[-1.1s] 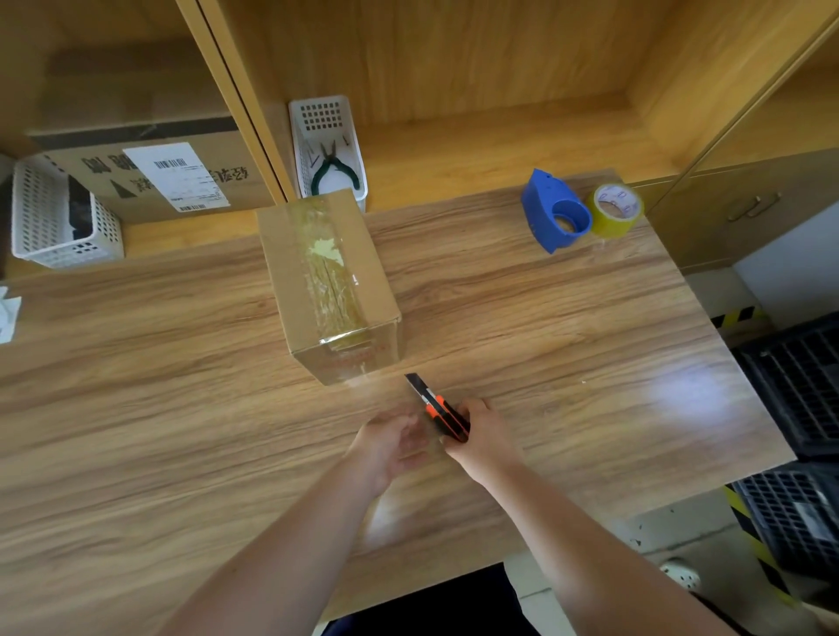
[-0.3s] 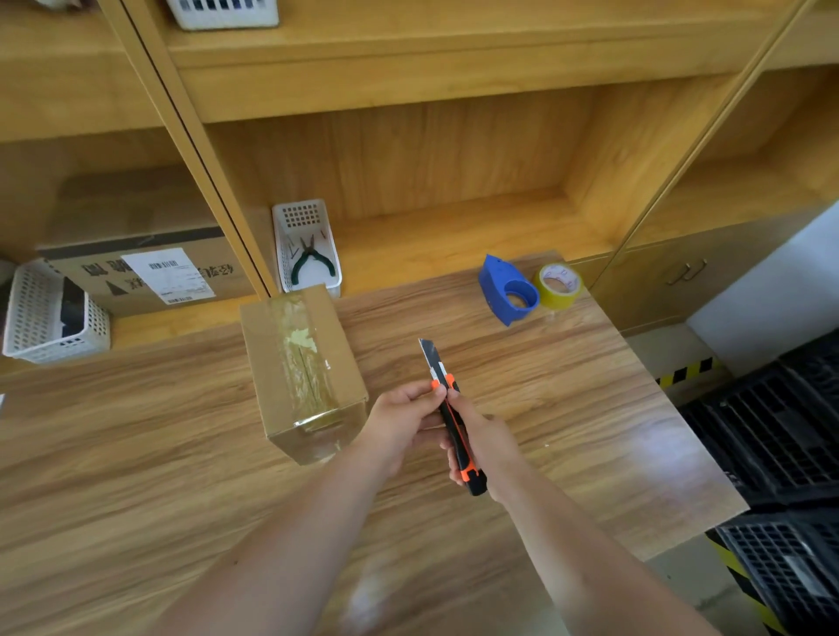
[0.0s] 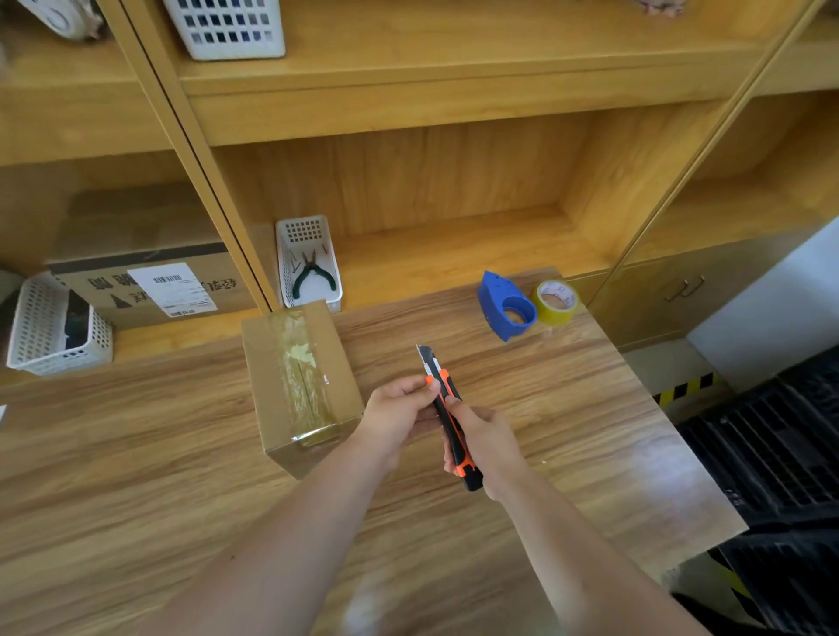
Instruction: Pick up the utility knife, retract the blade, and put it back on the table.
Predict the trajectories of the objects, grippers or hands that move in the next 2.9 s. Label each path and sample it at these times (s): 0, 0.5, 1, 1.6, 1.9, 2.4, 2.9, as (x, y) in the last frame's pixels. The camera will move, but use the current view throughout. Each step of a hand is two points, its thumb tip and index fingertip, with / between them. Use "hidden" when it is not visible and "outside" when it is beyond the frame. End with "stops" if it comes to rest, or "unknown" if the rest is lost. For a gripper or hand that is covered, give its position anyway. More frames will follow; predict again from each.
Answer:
orange and black utility knife: (452, 422) (441, 398) (433, 375) (445, 344) (462, 328) (471, 316) (463, 321)
left hand: (435, 385)/(446, 385) (423, 353)/(427, 356) (412, 337)/(412, 332) (433, 322)/(428, 315) (450, 311)/(445, 305) (458, 311)/(455, 300) (462, 323)/(448, 308)
right hand: (446, 399)/(443, 434) (443, 408)/(428, 400) (443, 411)/(436, 386) (452, 374)/(455, 348) (471, 357)/(474, 346) (484, 351)/(480, 331) (474, 348)/(473, 334)

